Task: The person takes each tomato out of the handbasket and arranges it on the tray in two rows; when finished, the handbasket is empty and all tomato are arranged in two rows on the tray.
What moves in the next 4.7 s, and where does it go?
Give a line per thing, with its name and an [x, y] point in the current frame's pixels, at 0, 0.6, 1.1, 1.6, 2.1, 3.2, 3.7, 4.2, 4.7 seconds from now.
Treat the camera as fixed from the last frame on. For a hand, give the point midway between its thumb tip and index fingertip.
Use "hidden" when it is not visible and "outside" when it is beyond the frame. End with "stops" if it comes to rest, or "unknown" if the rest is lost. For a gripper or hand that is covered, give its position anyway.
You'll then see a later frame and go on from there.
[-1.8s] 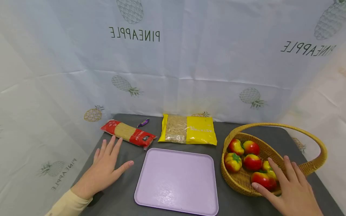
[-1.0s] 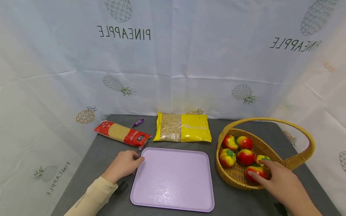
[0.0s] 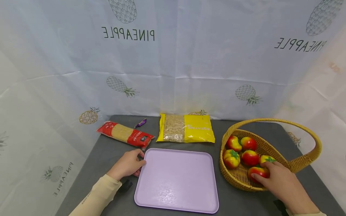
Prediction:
red and yellow tomato: [259, 175] [259, 171] [233, 156] [197, 149] [172, 150] [159, 159] [162, 161] stops
right hand: [259, 174] [258, 172] [233, 159] [197, 152] [171, 153] [157, 158] stops

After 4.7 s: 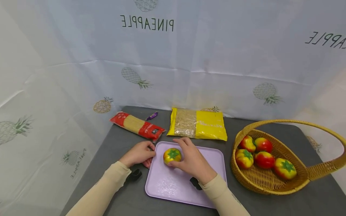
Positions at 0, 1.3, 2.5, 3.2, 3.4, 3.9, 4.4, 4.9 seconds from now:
red and yellow tomato: [284, 169] [285, 167] [284, 165] [249, 159] [234, 156] [200, 155] [193, 158] [193, 158]
right hand: [170, 153] [281, 166] [284, 166] [247, 161] [231, 158] [197, 157] [190, 159] [189, 160]

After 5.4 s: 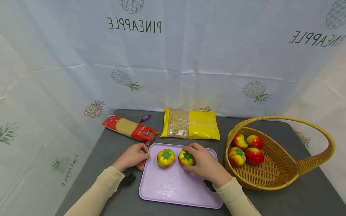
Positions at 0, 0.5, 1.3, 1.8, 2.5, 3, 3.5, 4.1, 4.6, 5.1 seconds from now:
red and yellow tomato: [237, 157] [237, 157] [237, 157] [237, 157] [237, 156] [237, 156] [237, 157] [240, 155] [220, 156] [209, 160]
right hand: [183, 160] [183, 160] [192, 160] [239, 156] [237, 156] [234, 157] [234, 159] [238, 158] [219, 158] [206, 162]

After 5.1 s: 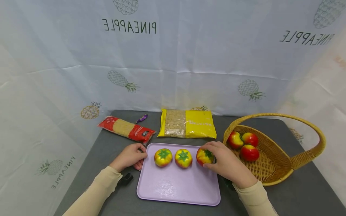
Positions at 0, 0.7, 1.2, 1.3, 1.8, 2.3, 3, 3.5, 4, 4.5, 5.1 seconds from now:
right hand: [203, 160] [202, 162] [202, 161] [201, 161] [201, 161] [201, 160] [221, 154] [251, 147] [254, 148] [252, 151] [250, 150]

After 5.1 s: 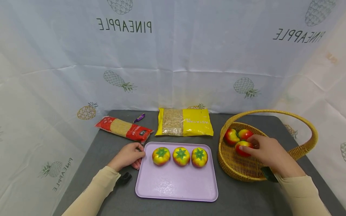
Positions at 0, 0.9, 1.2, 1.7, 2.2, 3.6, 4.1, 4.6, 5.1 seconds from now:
red and yellow tomato: [244, 149] [183, 158] [168, 168] [157, 176] [156, 178] stops
right hand: [246, 147] [185, 163] [169, 171] [158, 180] [156, 182] [158, 182] [170, 176] [228, 149] [245, 133]

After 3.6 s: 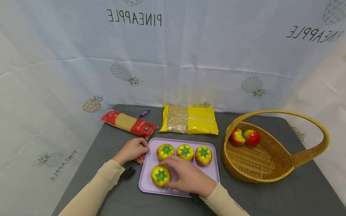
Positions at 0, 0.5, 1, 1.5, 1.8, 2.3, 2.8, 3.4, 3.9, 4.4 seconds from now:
red and yellow tomato: [252, 137] [252, 137] [252, 137] [253, 137] [253, 137] [252, 137] [254, 140] [255, 142] [253, 143] [224, 149]
right hand: [161, 178] [174, 173] [234, 149] [251, 133] [252, 133] [252, 134] [254, 139] [254, 141] [252, 142] [225, 151]

